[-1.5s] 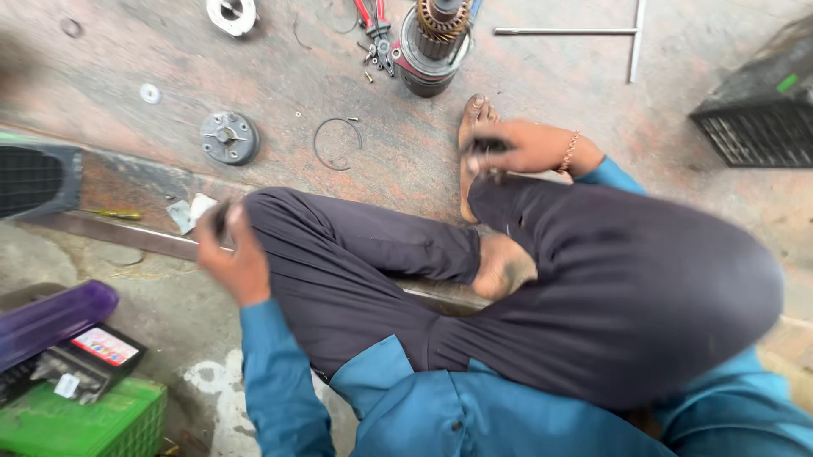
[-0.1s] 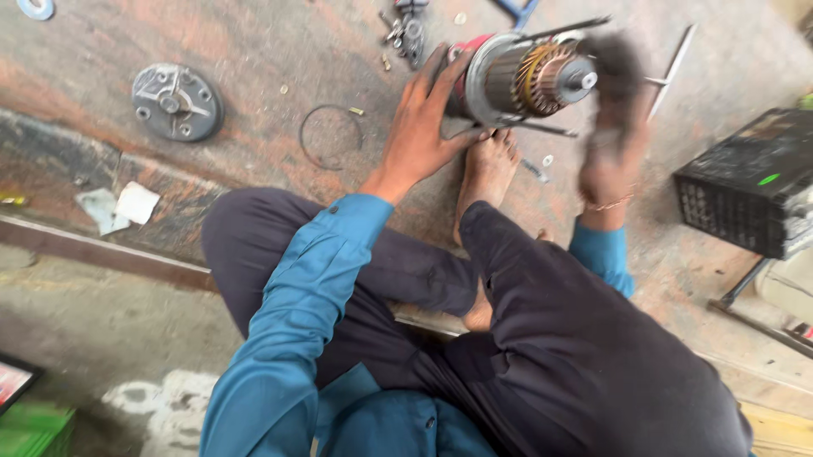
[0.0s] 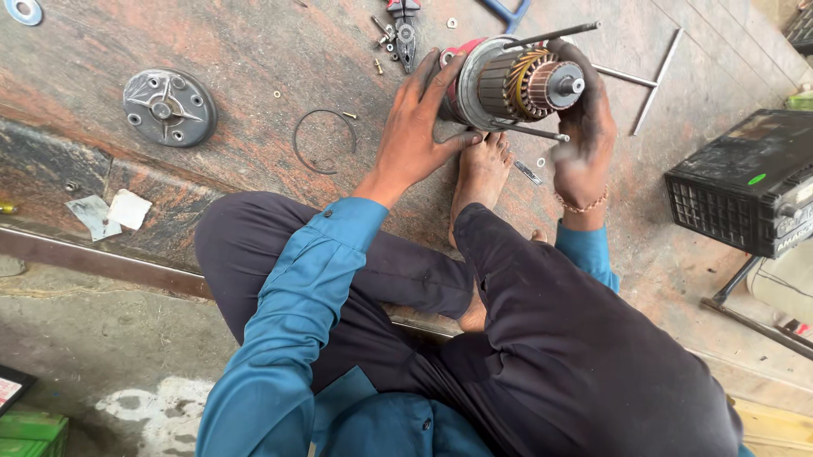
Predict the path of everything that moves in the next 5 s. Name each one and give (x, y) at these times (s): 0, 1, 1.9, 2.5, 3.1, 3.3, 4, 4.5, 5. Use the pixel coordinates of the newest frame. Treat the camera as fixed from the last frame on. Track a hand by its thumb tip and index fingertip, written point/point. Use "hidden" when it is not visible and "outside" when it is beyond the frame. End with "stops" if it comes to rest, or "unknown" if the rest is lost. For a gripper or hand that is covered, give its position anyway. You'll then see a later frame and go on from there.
thin black sealing ring: (324, 141) (324, 141) (324, 141) (335, 136) (447, 195) (459, 171) (465, 170) (525, 156) (588, 133)
left hand: (478, 144)/(458, 57) (476, 150)/(453, 58) (292, 101)/(295, 82) (294, 98)/(299, 92) (410, 167)/(404, 162) (421, 164)/(412, 153) (431, 171)/(427, 149) (447, 178)/(448, 149) (506, 98)/(485, 69)
right hand: (554, 158)/(574, 57) (487, 145)/(590, 93) (524, 180)/(534, 167) (508, 180)/(522, 168) (467, 181)/(448, 158) (474, 170)/(461, 159) (486, 167)/(486, 160) (531, 146)/(551, 132) (622, 86)/(616, 83)

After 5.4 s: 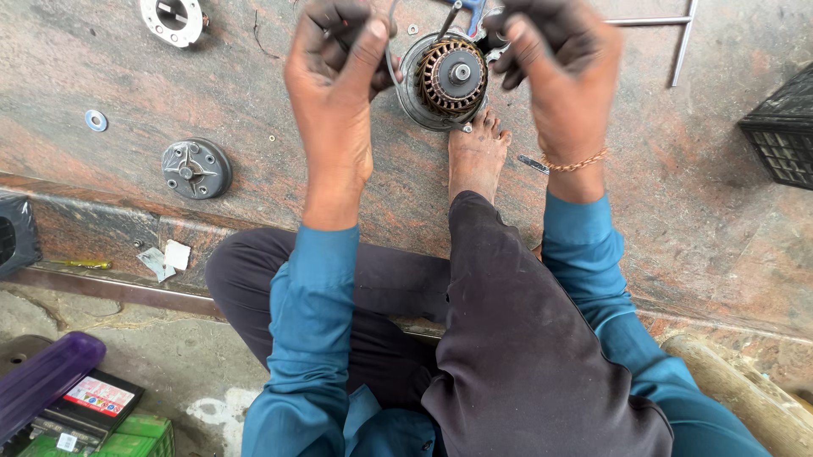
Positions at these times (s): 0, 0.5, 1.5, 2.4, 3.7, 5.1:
thin black sealing ring: (432, 70) (439, 89) (440, 95) (440, 94) hidden hidden
left hand: (377, 28)/(364, 19) (397, 90)/(387, 81) (404, 69)/(389, 51) (396, 64)/(386, 58) (427, 137)/(396, 60) (471, 120)/(410, 51)
right hand: (514, 23)/(511, 11) (489, 114)/(482, 84) (466, 139)/(468, 117) (477, 134)/(483, 104) (478, 118)/(485, 76) (528, 137)/(538, 137)

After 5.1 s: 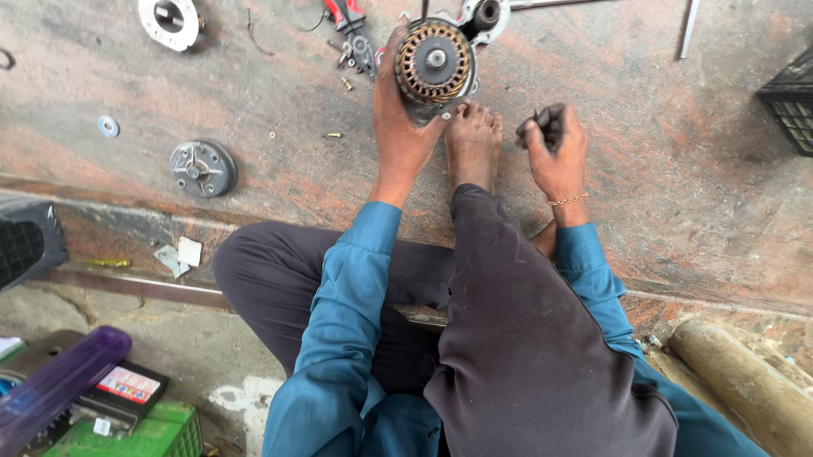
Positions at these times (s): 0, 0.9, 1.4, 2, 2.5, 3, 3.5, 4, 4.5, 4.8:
starter motor assembly with copper armature: (434, 65) (427, 64) (416, 62) (419, 60) stops
small metal blade: (522, 140) (491, 82) (478, 94) (476, 81) (476, 76) (477, 77) (484, 78) (480, 83) (476, 79) (472, 70)
left hand: (468, 106)/(401, 40) (455, 98)/(392, 41) (433, 106)/(388, 23) (443, 104)/(393, 22) (446, 101)/(397, 21) (447, 104)/(396, 21) (445, 101)/(394, 21) (448, 102)/(399, 22) (445, 102)/(398, 21) (440, 99)/(392, 22)
right hand: (530, 121)/(540, 120) (478, 77)/(483, 54) (462, 86)/(478, 77) (457, 67)/(474, 68) (461, 62)/(472, 57) (460, 59)/(471, 53) (471, 67)/(471, 52) (465, 75)/(475, 67) (459, 71)/(472, 68) (458, 60)/(469, 54)

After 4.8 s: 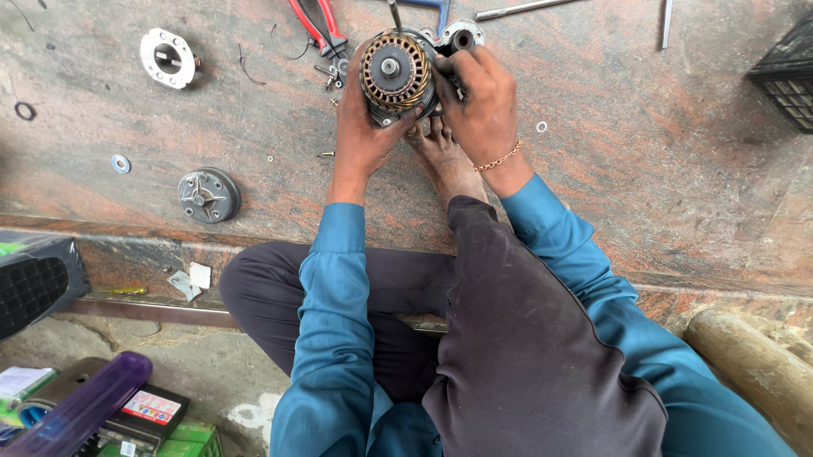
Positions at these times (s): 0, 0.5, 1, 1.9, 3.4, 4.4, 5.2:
left hand: (426, 111)/(373, 43) (425, 112)/(372, 42) (426, 115)/(372, 42) (411, 119)/(382, 29) (424, 139)/(429, 90) (414, 167)/(411, 107) (400, 151)/(374, 117)
right hand: (438, 73)/(447, 66) (443, 82)/(453, 73) (440, 73)/(443, 58) (436, 99)/(433, 64) (459, 95)/(448, 76) (461, 59)/(458, 53) (458, 60)/(446, 49)

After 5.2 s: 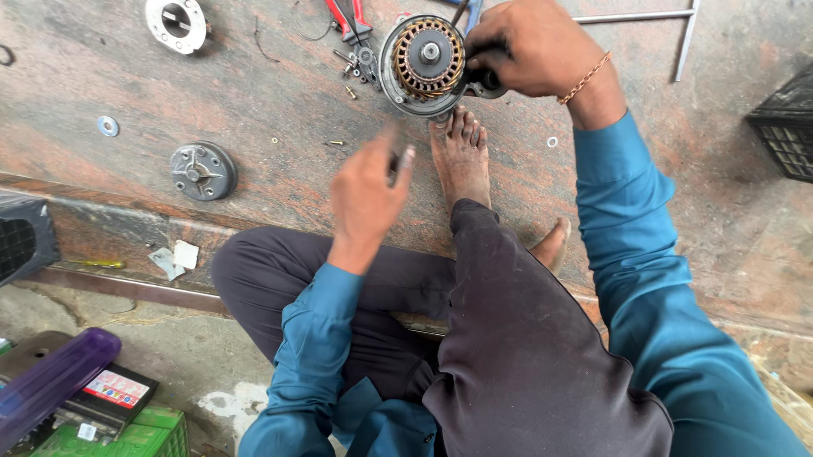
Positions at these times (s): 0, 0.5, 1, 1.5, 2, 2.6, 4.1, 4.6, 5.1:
left hand: (413, 148)/(393, 110) (413, 112)/(380, 67) (414, 115)/(381, 66) (413, 116)/(379, 70) (412, 119)/(381, 69) (408, 121)/(380, 69) (416, 127)/(378, 63) (414, 120)/(383, 56) (412, 133)/(384, 60)
right hand: (481, 64)/(470, 51) (479, 78)/(475, 67) (479, 90)/(473, 76) (464, 103)/(464, 91) (465, 101)/(466, 93) (447, 114)/(445, 108) (449, 120)/(467, 119) (428, 122)/(449, 129) (427, 125)/(438, 121)

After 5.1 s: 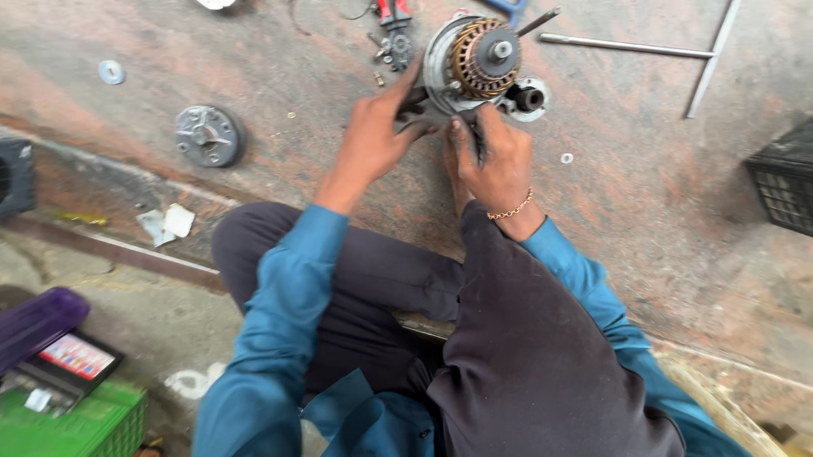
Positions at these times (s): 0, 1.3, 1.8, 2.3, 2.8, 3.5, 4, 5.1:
left hand: (433, 128)/(421, 50) (428, 120)/(424, 61) (429, 121)/(427, 64) (432, 121)/(427, 61) (429, 121)/(427, 58) (430, 123)/(427, 66) stops

